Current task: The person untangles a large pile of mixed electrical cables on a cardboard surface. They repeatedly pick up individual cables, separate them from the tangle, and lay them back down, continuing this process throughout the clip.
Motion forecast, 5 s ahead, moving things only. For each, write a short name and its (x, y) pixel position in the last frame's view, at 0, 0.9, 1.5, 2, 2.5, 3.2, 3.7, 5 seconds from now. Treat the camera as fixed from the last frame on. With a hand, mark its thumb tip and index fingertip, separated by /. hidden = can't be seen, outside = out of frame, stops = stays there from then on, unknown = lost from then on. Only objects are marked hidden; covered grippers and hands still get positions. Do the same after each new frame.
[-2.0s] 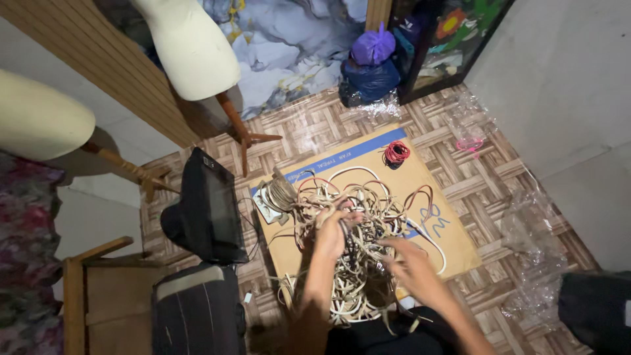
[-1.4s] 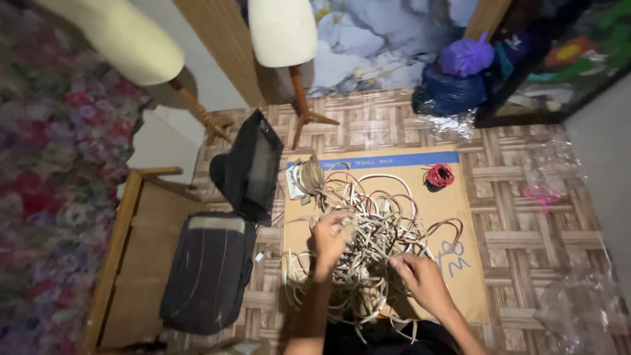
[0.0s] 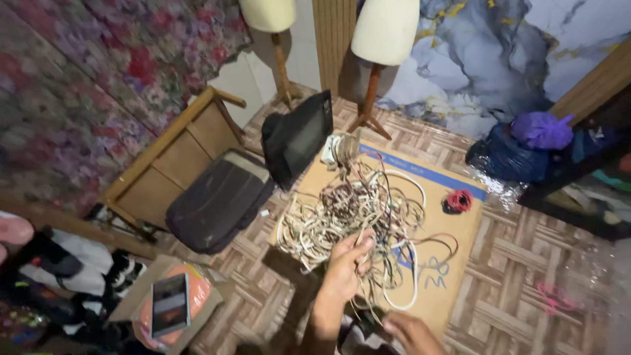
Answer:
long beige cable: (369, 276) (444, 240) outside (441, 162) (421, 272) (427, 240) (430, 218) (544, 160)
tangled pile of mixed cables: (350, 219) (350, 219) (350, 219) (350, 219) (350, 219) (350, 219) (363, 212) (359, 215)
left hand: (371, 240)/(375, 229) outside outside (373, 264)/(366, 270) (410, 229)/(425, 242) (462, 265)/(458, 254) (397, 190)/(407, 172) (329, 167)/(326, 169)
right hand: (379, 322)/(376, 316) (480, 152)/(468, 156) (419, 159)/(409, 168) (480, 127)/(474, 134) (438, 293)/(435, 282) (443, 236)/(440, 249) (461, 224)/(452, 233) outside

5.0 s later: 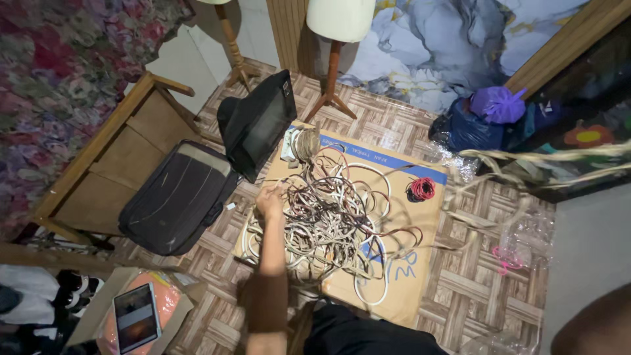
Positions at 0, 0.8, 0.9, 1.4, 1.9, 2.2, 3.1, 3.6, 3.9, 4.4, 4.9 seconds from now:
long beige cable: (493, 166) (552, 191) (480, 119) (434, 221) (479, 180) (493, 163) (462, 246) (495, 235) (463, 227) (377, 207) (358, 218)
left hand: (282, 177)/(278, 179) (377, 252)/(376, 253) (379, 233)/(379, 237) (412, 260)/(396, 230) (385, 271)/(382, 242) (397, 277)/(389, 254) (483, 265)/(461, 241) (401, 267)/(395, 254) (345, 221)/(347, 215) (330, 143)/(340, 159) (339, 145)/(345, 151)
right hand: (598, 162)/(582, 159) (569, 133)/(610, 86) (555, 141)/(608, 87) (528, 121)/(488, 111) outside outside/(626, 106) (472, 272)/(452, 234) (565, 247)/(563, 236) unknown

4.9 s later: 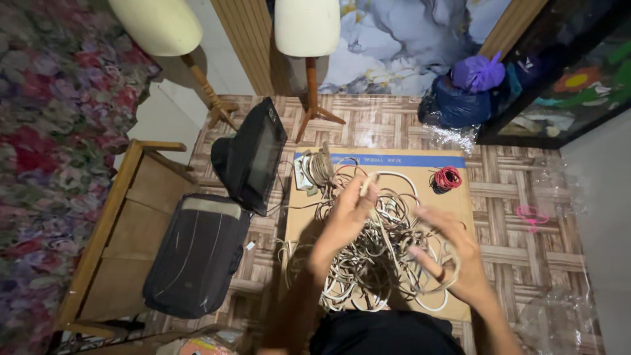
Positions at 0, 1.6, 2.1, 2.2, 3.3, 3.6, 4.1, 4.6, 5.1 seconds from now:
long beige cable: (419, 251) (416, 221) (484, 186) (469, 176) (502, 159) (493, 136) (406, 204) (409, 170) (478, 150)
left hand: (376, 188)/(379, 189) (403, 236)/(395, 235) (311, 225)/(307, 224) (313, 221)/(308, 219) (372, 224)/(367, 221) (351, 224)/(357, 224) (350, 176)/(367, 176) (389, 232)/(379, 215) (342, 242)/(344, 234)
right hand: (413, 254)/(426, 214) (441, 228)/(434, 227) unknown

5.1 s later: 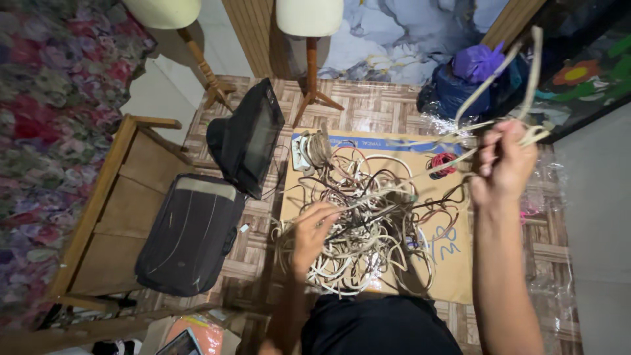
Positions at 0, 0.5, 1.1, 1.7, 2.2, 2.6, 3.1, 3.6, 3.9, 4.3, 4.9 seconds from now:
long beige cable: (483, 128) (511, 136) (408, 195) (340, 209) (353, 206) (359, 219) (361, 222) (363, 228) (377, 221) (367, 233) (375, 219)
left hand: (336, 214)/(339, 207) (296, 204)/(299, 198) (295, 218)/(298, 223) (297, 231)/(300, 241) (321, 230)/(316, 219) (346, 222)/(350, 209) (359, 231)/(353, 225) (350, 230)/(349, 225) (346, 227)/(350, 218) (364, 251)/(361, 245) (361, 216)/(372, 204)
right hand: (518, 124)/(503, 129) (584, 123)/(566, 124) (400, 193)/(411, 193) (350, 230)/(358, 213) (370, 222)/(366, 219) (371, 234)/(366, 230) (376, 222)/(375, 220) (380, 227)/(381, 245) (424, 211)/(415, 215) (391, 230)/(380, 231) (373, 227)/(373, 219)

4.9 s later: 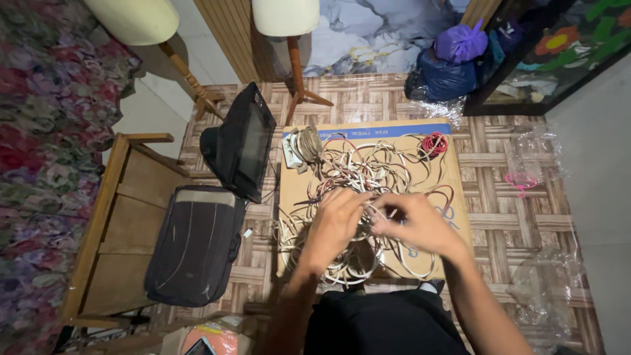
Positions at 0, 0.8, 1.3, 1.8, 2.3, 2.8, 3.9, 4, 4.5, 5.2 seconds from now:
long beige cable: (373, 209) (381, 196) (467, 173) (397, 197) (399, 190) (464, 150) (449, 166) (441, 170) (425, 243) (410, 270)
left hand: (359, 208)/(368, 195) (368, 198)/(368, 191) (356, 212)/(361, 210) (379, 203)/(378, 197) (373, 195)/(375, 189) (361, 199)/(363, 199) (369, 216)/(366, 208) (373, 226)/(369, 216) (369, 235)/(368, 225) (360, 261)/(348, 261)
right hand: (372, 217)/(371, 209) (390, 199)/(391, 167) (527, 135)/(510, 143) (426, 190)/(420, 192) (435, 176)/(466, 137) (541, 141)/(510, 156) (507, 140)/(492, 145) (514, 144)/(499, 146) (383, 233)/(386, 220) (380, 272)/(381, 261)

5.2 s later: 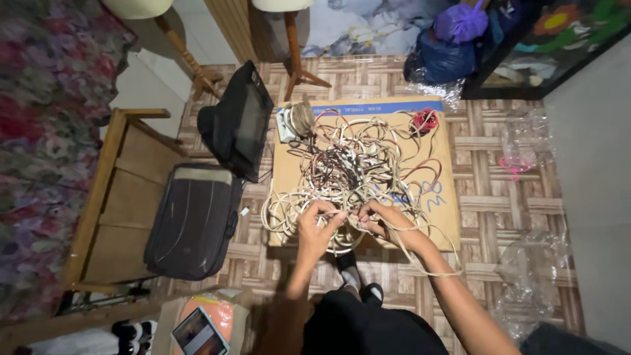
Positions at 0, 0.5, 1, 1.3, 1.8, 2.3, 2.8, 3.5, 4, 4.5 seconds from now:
long beige cable: (389, 225) (353, 230) (425, 123) (383, 56) (395, 25) (420, 104) (468, 105) (413, 178) (436, 161) (414, 155)
left hand: (343, 215)/(332, 215) (356, 260)/(353, 258) (305, 206)/(308, 201) (328, 174)/(320, 148) (327, 127)/(332, 118) (389, 97)/(376, 75) (361, 174)/(369, 173) (425, 133)/(430, 113) (356, 196)/(356, 195) (390, 171)/(385, 173)
right hand: (362, 227)/(363, 217) (354, 202)/(342, 201) (468, 104)/(445, 113) (440, 58)/(420, 42) (444, 91)/(443, 86) (402, 119)/(392, 123) (523, 97)/(505, 104) (398, 164)/(396, 155) (583, 104)/(556, 111) (422, 158)/(416, 146)

